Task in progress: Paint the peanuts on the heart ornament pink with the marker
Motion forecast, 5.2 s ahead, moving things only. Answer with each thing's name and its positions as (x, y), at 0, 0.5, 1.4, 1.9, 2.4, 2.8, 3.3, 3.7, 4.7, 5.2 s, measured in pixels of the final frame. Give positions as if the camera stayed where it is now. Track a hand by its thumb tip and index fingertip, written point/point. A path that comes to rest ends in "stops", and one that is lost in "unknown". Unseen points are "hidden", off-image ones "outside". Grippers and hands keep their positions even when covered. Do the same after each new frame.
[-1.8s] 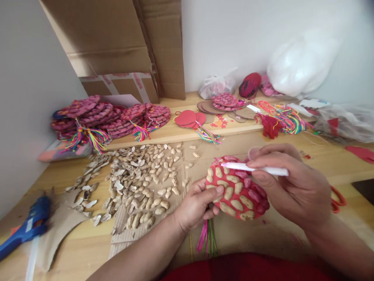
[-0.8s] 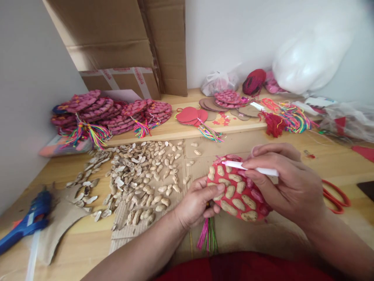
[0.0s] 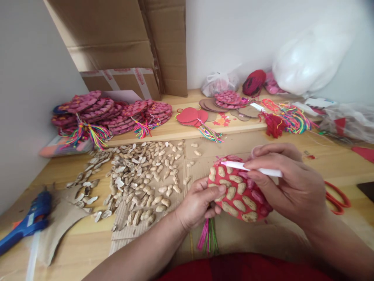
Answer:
white marker with pink tip: (252, 168) (250, 166) (251, 168) (253, 166) (251, 168) (256, 165) (259, 162) (257, 164) (257, 162) (253, 163)
right hand: (249, 172)/(245, 167) (250, 171)/(246, 166) (252, 171)/(248, 167) (252, 171)/(248, 166) (251, 172)/(247, 167) (253, 168)/(251, 163) (256, 167)/(254, 162) (254, 167)/(252, 162) stops

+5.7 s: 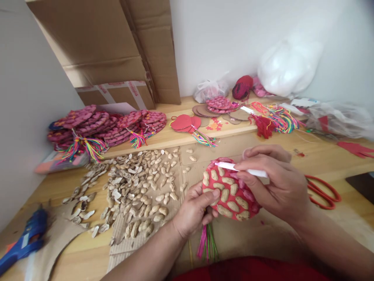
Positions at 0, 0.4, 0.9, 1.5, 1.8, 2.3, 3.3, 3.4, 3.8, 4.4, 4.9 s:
red heart ornament with peanut shells and tassel: (231, 190) (231, 189) (231, 188) (232, 189) (233, 190) (234, 191) (233, 189) (234, 188) (226, 184) (228, 185) (229, 185)
white marker with pink tip: (242, 169) (244, 168) (244, 168) (249, 165) (246, 167) (249, 165) (268, 159) (295, 148) (273, 152) (262, 155) (260, 155)
right hand: (241, 172)/(240, 168) (244, 171)/(240, 167) (243, 170)/(240, 166) (247, 167)/(246, 163) (244, 168)/(243, 165) (248, 166)/(246, 163) (267, 160)/(267, 156) (289, 148)/(291, 144) (271, 145)/(272, 151) (258, 149)/(261, 153) (255, 151)/(256, 153)

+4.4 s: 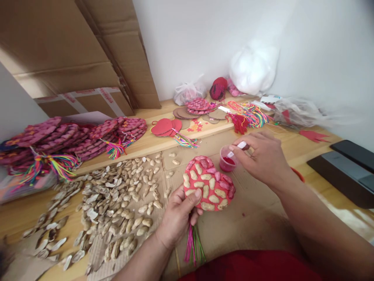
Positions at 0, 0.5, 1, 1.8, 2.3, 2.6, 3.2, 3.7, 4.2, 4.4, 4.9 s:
white marker with pink tip: (236, 151) (234, 151) (254, 141) (230, 162) (231, 166) (231, 164) (231, 171) (230, 174) (231, 168) (229, 170) (226, 178)
left hand: (202, 189)/(200, 195) (204, 190)/(200, 196) (204, 191)/(202, 194) (208, 193)/(205, 201) (208, 192)/(205, 200) (210, 196)/(209, 204) (211, 196)/(212, 201) (210, 196)/(214, 198) (210, 195)/(214, 199) (211, 195)/(213, 199) (209, 194)/(208, 204)
right hand: (232, 146)/(235, 149) (230, 148)/(232, 149) (250, 138)/(251, 137) (228, 164)/(225, 162) (229, 168)/(226, 168) (230, 166)/(227, 166) (227, 172)/(226, 172) (226, 176)/(225, 175) (226, 172)/(225, 170) (227, 173)/(225, 172) (222, 182)/(222, 181)

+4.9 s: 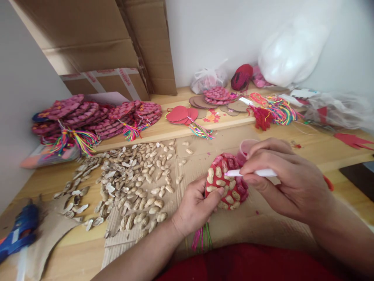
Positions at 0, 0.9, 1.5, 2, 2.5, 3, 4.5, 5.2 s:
red heart ornament with peanut shells and tassel: (226, 182) (226, 182) (243, 192) (236, 188) (231, 185) (226, 183) (223, 183) (223, 181)
white marker with pink tip: (251, 173) (293, 137) (287, 138) (279, 141) (271, 143) (266, 144) (283, 139) (248, 165)
left hand: (226, 186)/(221, 196) (226, 186)/(219, 195) (241, 192)/(239, 204) unknown
right hand: (245, 176)/(245, 175) (289, 131)/(290, 131) (282, 133)/(283, 132) unknown

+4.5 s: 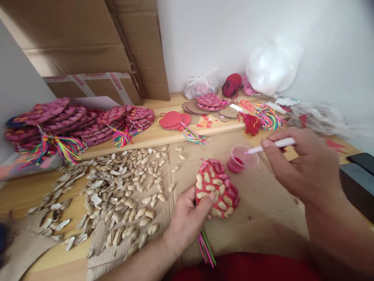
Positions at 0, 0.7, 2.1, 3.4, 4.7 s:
white marker with pink tip: (270, 146) (239, 172) (239, 177) (238, 183) (234, 180)
right hand: (264, 144)/(267, 143) (234, 175)/(232, 171) (234, 180)/(233, 178) (233, 185)/(229, 183) (231, 185)/(227, 183)

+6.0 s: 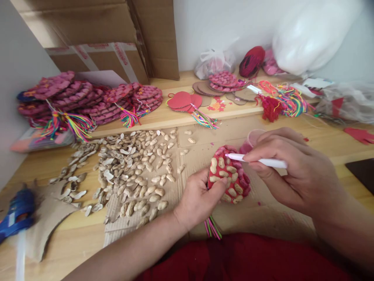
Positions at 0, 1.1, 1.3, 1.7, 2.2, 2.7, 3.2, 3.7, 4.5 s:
white marker with pink tip: (256, 160) (260, 158) (257, 162) (253, 164) (255, 163) (262, 157) (260, 157) (258, 155) (273, 137)
left hand: (229, 177)/(231, 185) (232, 178)/(231, 186) (232, 177)/(227, 185) (230, 176)/(226, 184) (230, 175)/(225, 183) (228, 171)/(222, 180) stops
right hand: (252, 164)/(249, 163) (254, 163)/(252, 162) (252, 166)/(251, 165) (249, 169)/(248, 168) (250, 169)/(248, 168) (255, 161)/(254, 161) (252, 161)/(253, 156) (253, 158)/(253, 155) (266, 133)/(276, 138)

